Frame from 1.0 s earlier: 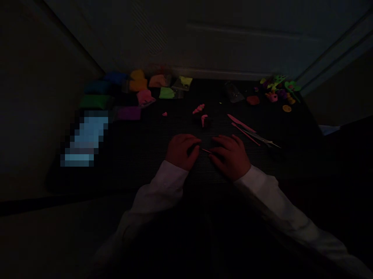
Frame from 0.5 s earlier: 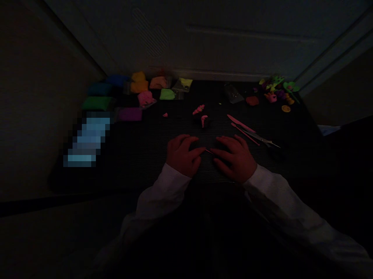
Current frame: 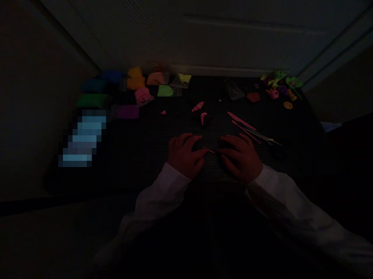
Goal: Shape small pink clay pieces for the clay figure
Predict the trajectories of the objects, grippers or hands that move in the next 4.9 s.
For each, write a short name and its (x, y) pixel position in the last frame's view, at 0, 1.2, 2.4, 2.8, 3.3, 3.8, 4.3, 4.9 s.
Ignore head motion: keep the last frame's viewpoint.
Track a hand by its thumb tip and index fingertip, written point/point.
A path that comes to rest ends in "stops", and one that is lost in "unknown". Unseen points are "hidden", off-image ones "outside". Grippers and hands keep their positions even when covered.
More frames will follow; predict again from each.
right hand: (224, 158)/(219, 151) (215, 166)/(209, 150) (223, 163)/(216, 153) (222, 167)/(214, 159) (223, 166)/(216, 159) (221, 167)/(215, 155) (219, 165)/(212, 154) (219, 165)/(211, 154)

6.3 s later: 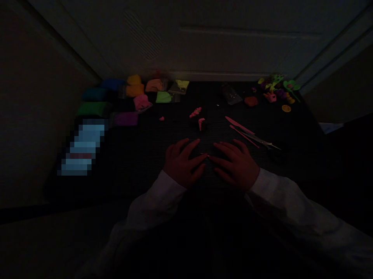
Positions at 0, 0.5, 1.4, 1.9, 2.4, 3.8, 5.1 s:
thin pink clay strip: (208, 156) (207, 156) (207, 156) (211, 157) (229, 173) (220, 178) (220, 176)
left hand: (202, 165)/(206, 155) (201, 164)/(205, 155) (202, 158)/(202, 148) (206, 158)/(207, 156) (216, 180)/(223, 166) (207, 186)/(212, 160) (210, 187)/(211, 177)
right hand: (217, 170)/(210, 158) (217, 170)/(209, 157) (220, 166)/(215, 155) (218, 166)/(215, 152) (230, 183)/(224, 171) (224, 183)/(220, 179) (222, 178)/(220, 177)

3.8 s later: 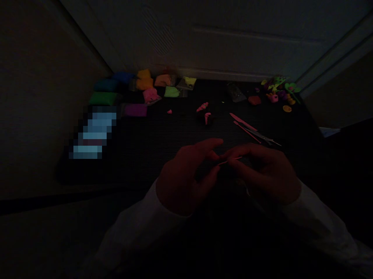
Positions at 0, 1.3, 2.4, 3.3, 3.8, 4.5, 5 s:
left hand: (215, 169)/(222, 143) (217, 171)/(218, 162) (213, 169)/(216, 166) (219, 170)/(220, 163) (220, 169)/(221, 164) (218, 170)/(220, 164) (216, 168)/(216, 163)

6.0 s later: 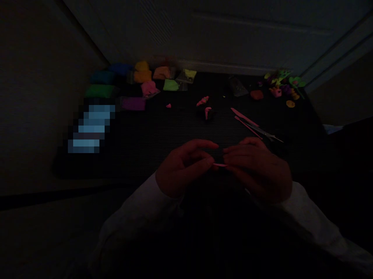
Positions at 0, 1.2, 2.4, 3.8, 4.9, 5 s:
thin pink clay strip: (220, 165) (217, 156) (202, 135) (203, 140) (201, 143) (201, 143)
pink plastic clay knife: (245, 117) (245, 117) (241, 113) (219, 145) (218, 148) (217, 150)
left hand: (215, 159)/(217, 147) (210, 158)/(211, 152) (196, 148)/(202, 140) (203, 149)/(205, 143) (194, 153)/(197, 149) (196, 158)/(200, 154)
right hand: (231, 171)/(225, 166) (225, 159)/(221, 153) (238, 115)/(243, 118) (220, 153)/(216, 150) (224, 157)/(219, 153) (221, 159)/(216, 156)

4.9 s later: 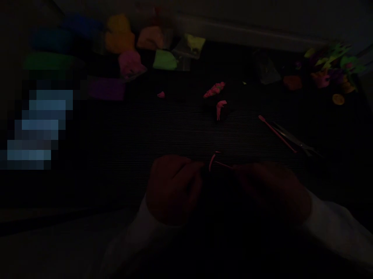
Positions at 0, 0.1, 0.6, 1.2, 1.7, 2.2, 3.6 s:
pink plastic clay knife: (236, 167) (234, 171) (231, 173) (228, 173) (230, 174) (258, 141) (252, 136)
left hand: (199, 172)/(203, 165) (202, 180)/(207, 173) (211, 186)/(214, 175) (210, 186)/(213, 174) (210, 186)/(214, 176) (205, 176)/(205, 169) (179, 146)/(181, 143)
right hand: (242, 179)/(235, 172) (237, 182)/(230, 174) (234, 183)/(227, 176) (231, 184)/(223, 176) (233, 183)/(225, 175) (258, 152)/(258, 139) (240, 148)/(239, 144)

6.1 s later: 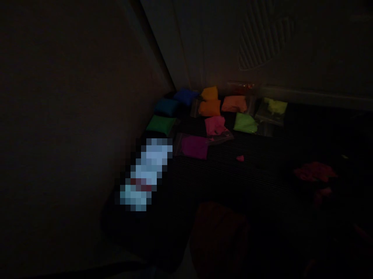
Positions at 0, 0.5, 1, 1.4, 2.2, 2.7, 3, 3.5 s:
left hand: (248, 232)/(247, 214) (241, 230)/(251, 219) (244, 219)/(245, 214) (301, 274)/(294, 258) (293, 254)/(290, 240) (297, 257)/(292, 240) (294, 253)/(295, 243) (294, 253)/(291, 238)

